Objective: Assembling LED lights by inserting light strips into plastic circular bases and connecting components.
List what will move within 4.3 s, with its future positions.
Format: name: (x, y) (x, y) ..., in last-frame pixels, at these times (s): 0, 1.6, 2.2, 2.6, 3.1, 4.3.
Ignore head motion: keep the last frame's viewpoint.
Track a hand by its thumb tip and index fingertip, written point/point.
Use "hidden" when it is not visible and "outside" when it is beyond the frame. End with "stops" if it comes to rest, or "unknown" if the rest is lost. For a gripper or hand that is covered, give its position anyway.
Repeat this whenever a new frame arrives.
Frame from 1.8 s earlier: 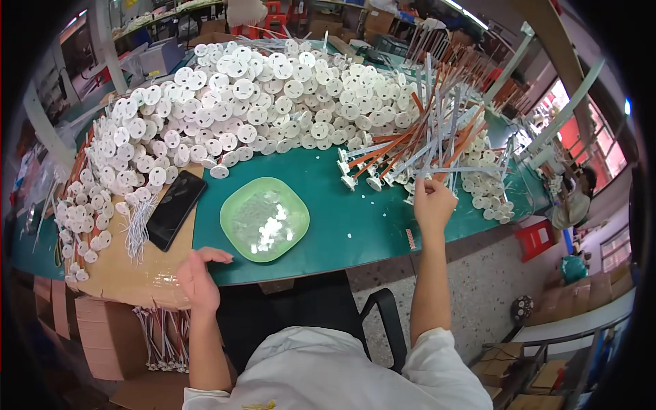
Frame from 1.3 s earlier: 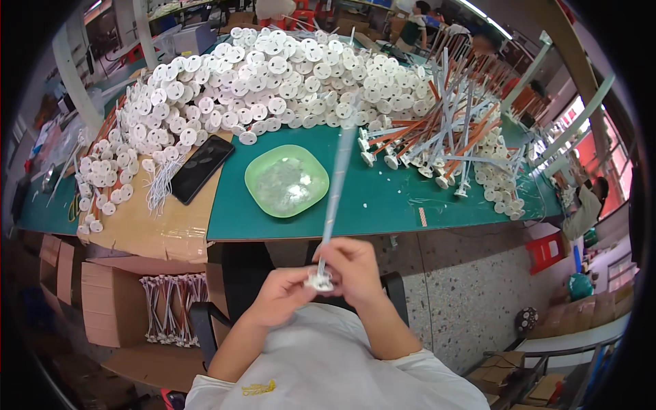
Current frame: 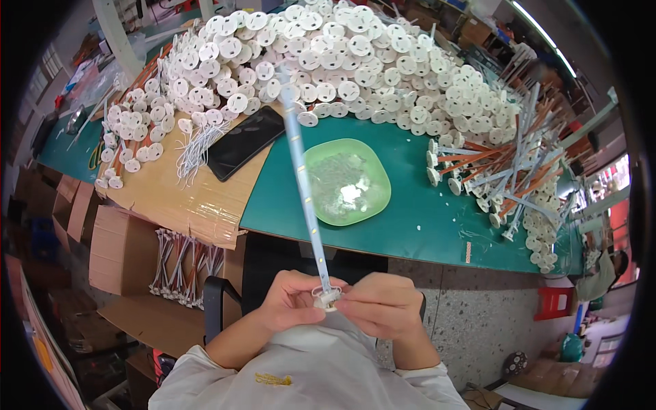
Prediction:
LED strip with round white base: (306, 200) (251, 174) (290, 316) (294, 298) (284, 294) (279, 296)
left hand: (321, 318)/(341, 285) (341, 223)/(338, 175) (327, 335)/(331, 283) (323, 327)/(338, 280) (321, 318)/(331, 271) (329, 326)/(339, 291)
right hand: (344, 308)/(344, 305) (378, 243)/(384, 232) (318, 331)/(320, 324) (328, 323)/(334, 318) (350, 322)/(360, 318) (347, 317)/(349, 316)

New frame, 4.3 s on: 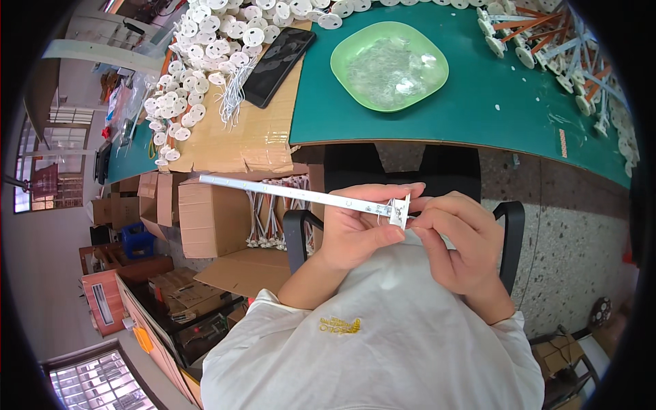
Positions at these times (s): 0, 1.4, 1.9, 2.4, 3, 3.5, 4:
orange-backed LED strip with round white base: (526, 30) (526, 30) (526, 30) (526, 30) (519, 20) (369, 92) (303, 114)
left hand: (399, 239)/(405, 189) (156, 85)/(147, 85) (302, 78)/(319, 79) (308, 85)/(321, 89) (301, 75)/(311, 80) (359, 194)/(374, 158) (368, 271)/(394, 228)
right hand: (421, 225)/(422, 222) (500, 103)/(510, 107) (520, 115)/(526, 111) (567, 99)/(571, 101) (468, 47)/(480, 40) (379, 203)/(363, 179) (382, 259)/(374, 262)

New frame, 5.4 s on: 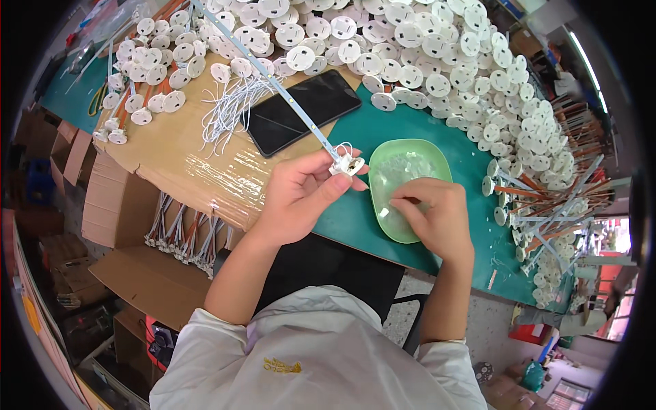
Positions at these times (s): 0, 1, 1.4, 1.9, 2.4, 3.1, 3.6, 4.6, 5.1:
orange-backed LED strip with round white base: (279, 90) (288, 77) (286, 81) (292, 81) (322, 269) (352, 336) (353, 330) (332, 310) (323, 314)
small clear plastic piece: hidden hidden (429, 196) (434, 195) (383, 309) (384, 347) hidden hidden hidden
left hand: (345, 181)/(355, 154) (352, 182)/(363, 159) (351, 185)/(359, 162) (352, 182)/(360, 160) (365, 311)/(388, 229) (366, 365)/(400, 305) (368, 358)/(398, 302) (373, 344)/(390, 288) (369, 345)/(389, 292)
right hand: (402, 206)/(401, 195) (438, 193)/(436, 186) (436, 203)/(437, 194) (445, 202)/(446, 189) (388, 310)/(405, 315) (387, 344)/(402, 350) (387, 338)/(400, 346) (386, 330)/(391, 331) (381, 331)/(392, 332)

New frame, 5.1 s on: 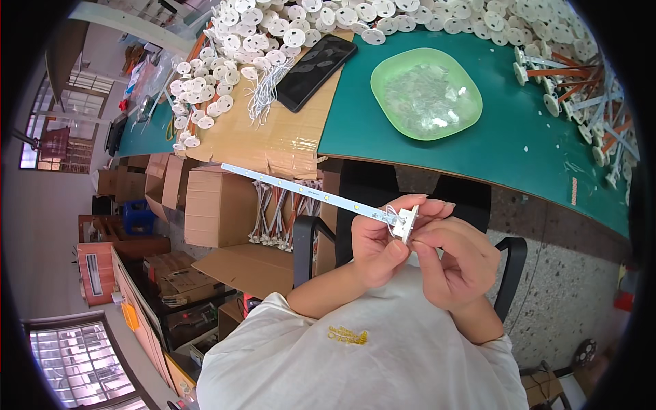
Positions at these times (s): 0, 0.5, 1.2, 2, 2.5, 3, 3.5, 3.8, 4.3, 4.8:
orange-backed LED strip with round white base: (316, 194) (314, 184) (312, 190) (316, 202) (346, 176) (355, 172) (357, 180) (350, 185) (331, 188) (360, 130)
left hand: (396, 252)/(419, 192) (407, 246)/(426, 193) (410, 242)/(423, 186) (417, 242)/(424, 183) (384, 236)/(420, 180) (361, 258)/(412, 197) (370, 252)/(414, 199) (371, 250)/(407, 193) (407, 229)/(422, 179) (430, 221)/(416, 185)
right hand: (419, 241)/(425, 237) (422, 239)/(425, 235) (425, 233)/(427, 227) (430, 231)/(433, 225) (422, 225)/(424, 218) (410, 240)/(420, 238) (413, 232)/(420, 229) (420, 231)/(424, 226) (426, 221)/(427, 217) (441, 219)/(448, 207)

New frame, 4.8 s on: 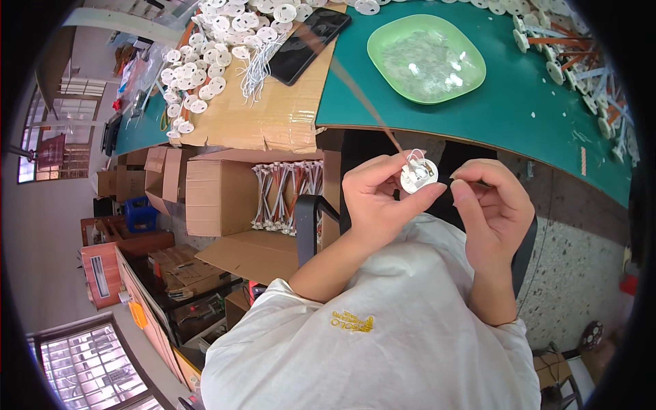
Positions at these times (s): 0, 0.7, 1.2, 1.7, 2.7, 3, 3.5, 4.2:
orange-backed LED strip with round white base: (359, 94) (470, 60) (451, 36) (469, 83) (483, 105) (494, 131) (545, 160) (420, 9)
left hand: (439, 189)/(423, 150) (428, 179)/(403, 158) (396, 167)/(376, 132) (402, 192)/(389, 156) (403, 207)/(403, 166) (417, 211)/(406, 167) (416, 204)/(404, 164) (337, 147)/(330, 122)
right hand: (452, 185)/(459, 171) (473, 161)/(467, 158) (581, 183)/(593, 166) (414, 174)/(409, 160) (417, 193)/(415, 177) (421, 196)/(419, 179) (419, 190)/(416, 183) (547, 167)/(551, 168)

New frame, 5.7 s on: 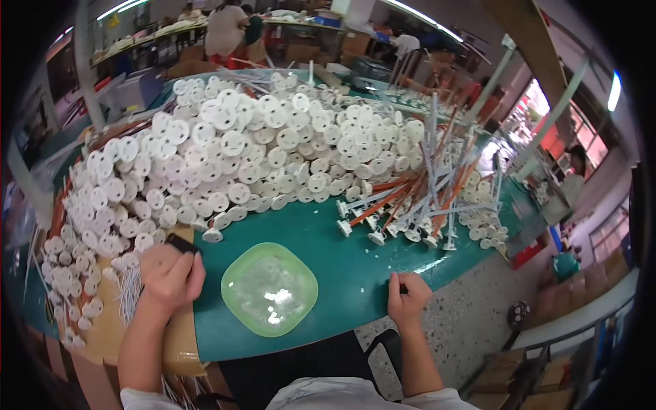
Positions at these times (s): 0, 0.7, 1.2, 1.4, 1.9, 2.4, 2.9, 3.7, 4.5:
left hand: (192, 254)/(187, 265) (182, 248)/(177, 257) (183, 246)/(179, 256) (185, 245)/(181, 254) (186, 244)/(180, 251) (187, 244)/(181, 251) (192, 246)/(185, 252) (220, 250)/(213, 258) (259, 228)/(252, 236)
right hand: (395, 275)/(398, 283) (399, 280)/(401, 290) (401, 281)/(402, 292) (401, 281)/(403, 292) (403, 280)/(404, 291) (403, 280)/(404, 291) (397, 276)/(401, 288) (391, 277)/(395, 287) (324, 232)/(333, 223)

